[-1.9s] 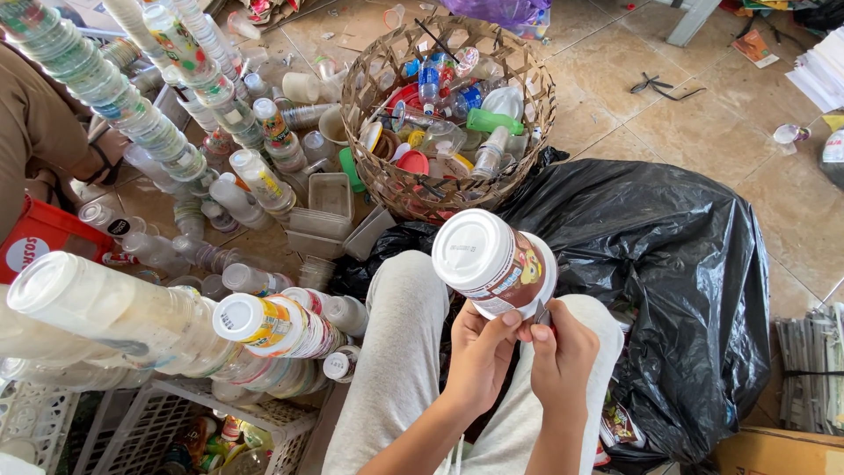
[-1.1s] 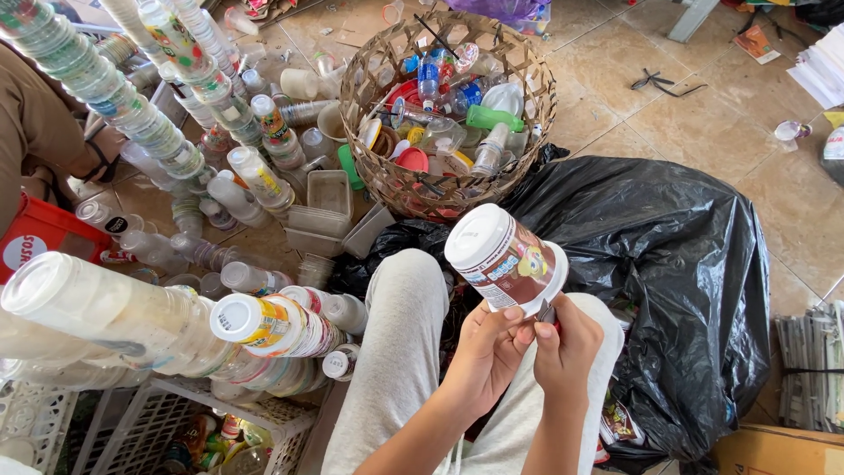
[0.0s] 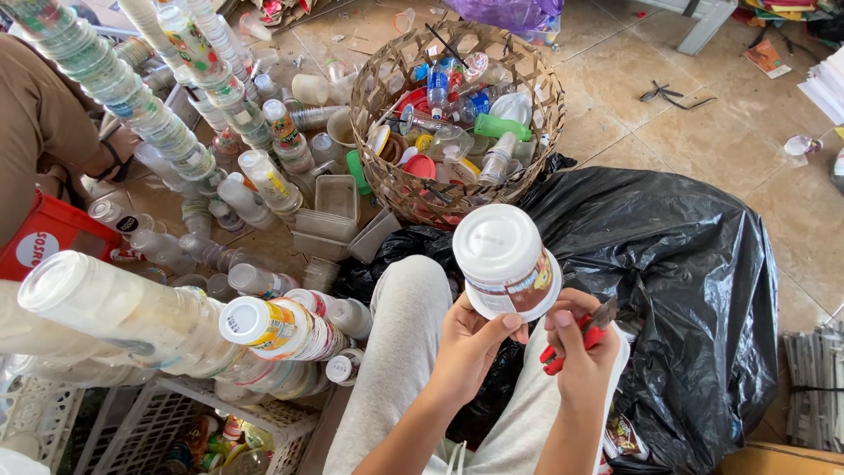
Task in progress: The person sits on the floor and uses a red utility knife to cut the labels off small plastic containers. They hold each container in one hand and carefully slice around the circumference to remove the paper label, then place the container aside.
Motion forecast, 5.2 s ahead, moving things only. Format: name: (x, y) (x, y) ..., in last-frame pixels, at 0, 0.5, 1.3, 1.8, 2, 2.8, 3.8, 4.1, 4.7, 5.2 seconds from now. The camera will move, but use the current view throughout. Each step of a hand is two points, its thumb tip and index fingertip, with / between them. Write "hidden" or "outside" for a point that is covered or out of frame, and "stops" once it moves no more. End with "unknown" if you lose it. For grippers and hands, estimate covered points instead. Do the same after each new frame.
white plastic cup with brown label: (506, 264) (516, 280) (540, 275) (556, 282) (547, 278) (517, 267) (467, 248) (463, 243) (506, 293) (510, 305)
red utility knife: (580, 335) (574, 350) (590, 361) (591, 360) (587, 350) (576, 335) (559, 304) (522, 294) (578, 352) (581, 360)
left hand: (515, 322)/(512, 288) (515, 336)/(508, 300) (524, 319)/(538, 309) (525, 312)/(544, 321) (521, 310)/(539, 316) (507, 300)/(520, 299) (443, 273)/(455, 274) (437, 267)/(447, 270) (490, 345)/(490, 314) (484, 345)/(486, 285)
right hand: (562, 314)/(563, 296) (554, 325)/(552, 312) (565, 341)/(569, 334) (560, 331)/(569, 329) (558, 320)/(565, 320) (547, 309)/(550, 305) (529, 284)/(536, 286) (503, 290)/(503, 283) (554, 325)/(548, 320) (560, 336)/(555, 329)

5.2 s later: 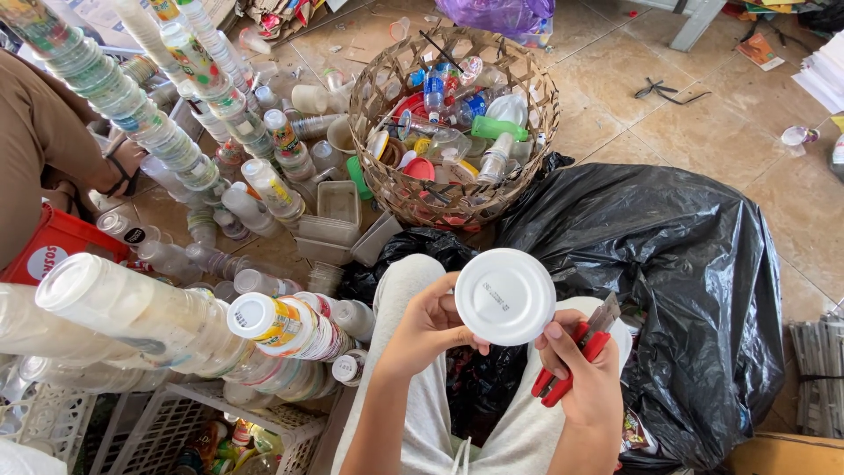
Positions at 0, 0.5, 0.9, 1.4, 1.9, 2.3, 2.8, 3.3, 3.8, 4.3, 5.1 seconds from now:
white plastic cup with brown label: (505, 298) (502, 293) (471, 315) (469, 333) (454, 306) (460, 289) (465, 289) (431, 270) (437, 271) (481, 285) (444, 293)
red utility knife: (576, 351) (577, 354) (565, 363) (552, 364) (533, 361) (541, 345) (553, 336) (537, 305) (527, 314) (533, 313) (513, 340)
left hand: (479, 338)/(480, 279) (493, 355)/(462, 241) (502, 355)/(470, 274) (503, 360)/(460, 295) (475, 330)/(459, 263) (481, 304)/(461, 258) (485, 301)/(464, 259) (391, 252)/(435, 244) (403, 260)/(443, 250) (448, 296)/(451, 243) (404, 281)/(438, 252)
right hand: (554, 328)/(550, 322) (552, 339)/(549, 327) (539, 349)/(524, 341) (538, 356)/(536, 354) (515, 346)/(512, 348) (522, 317)/(509, 322) (513, 318)/(515, 312) (494, 297)/(508, 298) (514, 280)/(508, 277) (501, 301)/(512, 283) (478, 332)/(496, 330)

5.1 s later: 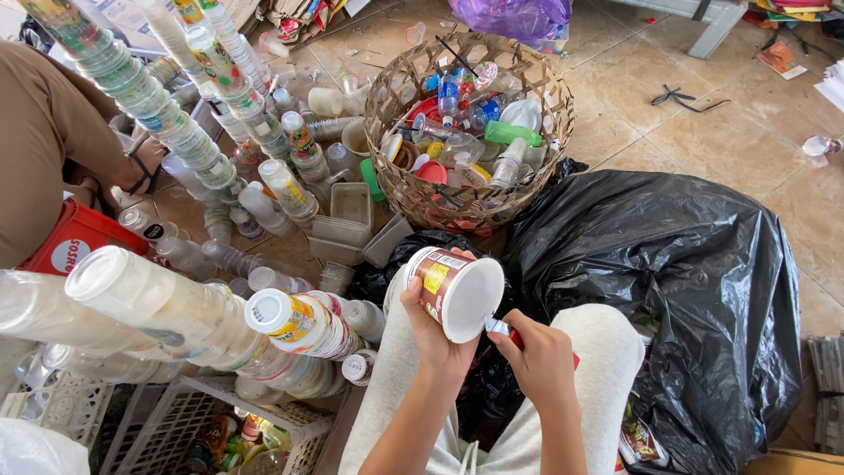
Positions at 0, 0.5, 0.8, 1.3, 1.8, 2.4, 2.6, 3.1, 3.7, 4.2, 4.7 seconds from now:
white plastic cup with brown label: (455, 292) (461, 293) (463, 294) (464, 297) (463, 295) (475, 302) (483, 304) (475, 296) (480, 298) (501, 301) (470, 292)
red utility knife: (522, 340) (525, 340) (532, 337) (535, 340) (534, 343) (532, 329) (530, 329) (550, 328) (548, 330) (550, 339) (561, 335)
left hand: (417, 278)/(450, 251) (424, 277)/(459, 254) (426, 279)/(461, 258) (435, 285)/(461, 259) (434, 283)/(459, 259) (458, 303)/(448, 256) (475, 308)/(456, 257) (460, 288)/(471, 259) (443, 268)/(476, 268) (453, 282)/(488, 275) (435, 283)/(457, 266)
right hand: (488, 332)/(505, 330) (490, 332)/(508, 334) (495, 328)/(520, 336) (498, 335)/(523, 341) (495, 339)/(520, 344) (506, 318)/(504, 311) (502, 328)/(505, 303) (527, 307)/(526, 306) (556, 293)/(535, 305) (536, 312)/(539, 299) (586, 297)/(575, 284)

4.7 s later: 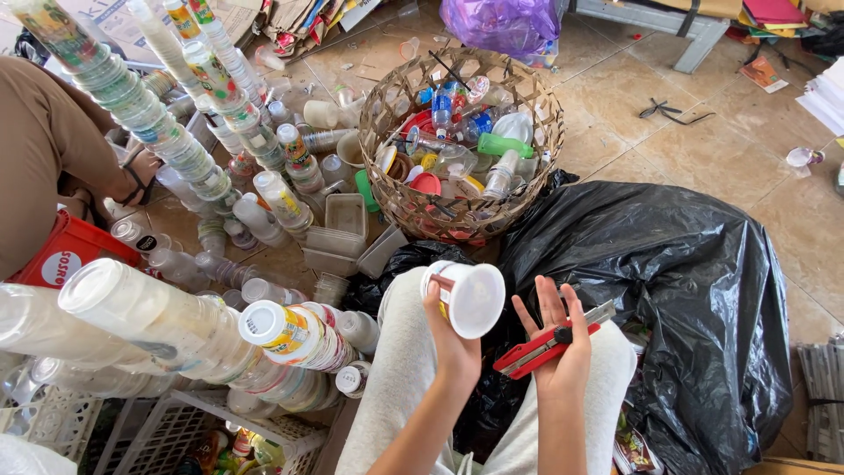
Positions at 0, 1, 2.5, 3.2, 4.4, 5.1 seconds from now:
red utility knife: (554, 340) (572, 332) (528, 339) (537, 343) (520, 336) (519, 336)
left hand: (429, 290)/(451, 272) (404, 288)/(439, 259) (412, 286)/(447, 268) (412, 289)/(449, 267) (406, 288)/(439, 264) (408, 287)/(440, 264)
right hand: (578, 303)/(567, 289) (602, 318)/(575, 284) (503, 346)/(514, 313) (517, 354)/(521, 318) (498, 344)/(508, 317) (500, 341)/(511, 317)

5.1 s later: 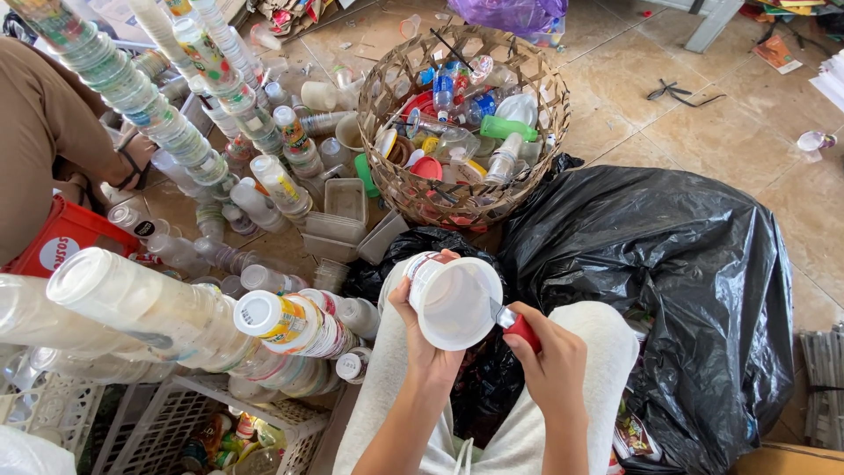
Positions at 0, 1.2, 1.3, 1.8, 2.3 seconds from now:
white plastic cup with brown label: (454, 301) (470, 288) (457, 285) (420, 263) (370, 224)
red utility knife: (520, 327) (594, 306) (592, 303) (584, 292) (593, 290)
left hand: (406, 278)/(439, 255) (452, 278)/(440, 244) (454, 285)/(433, 242) (444, 280)/(428, 242) (385, 235)/(373, 201)
right hand: (500, 333)/(512, 309) (632, 297)/(580, 283) (632, 291)/(582, 278) (620, 277)/(572, 275) (628, 277)/(585, 280)

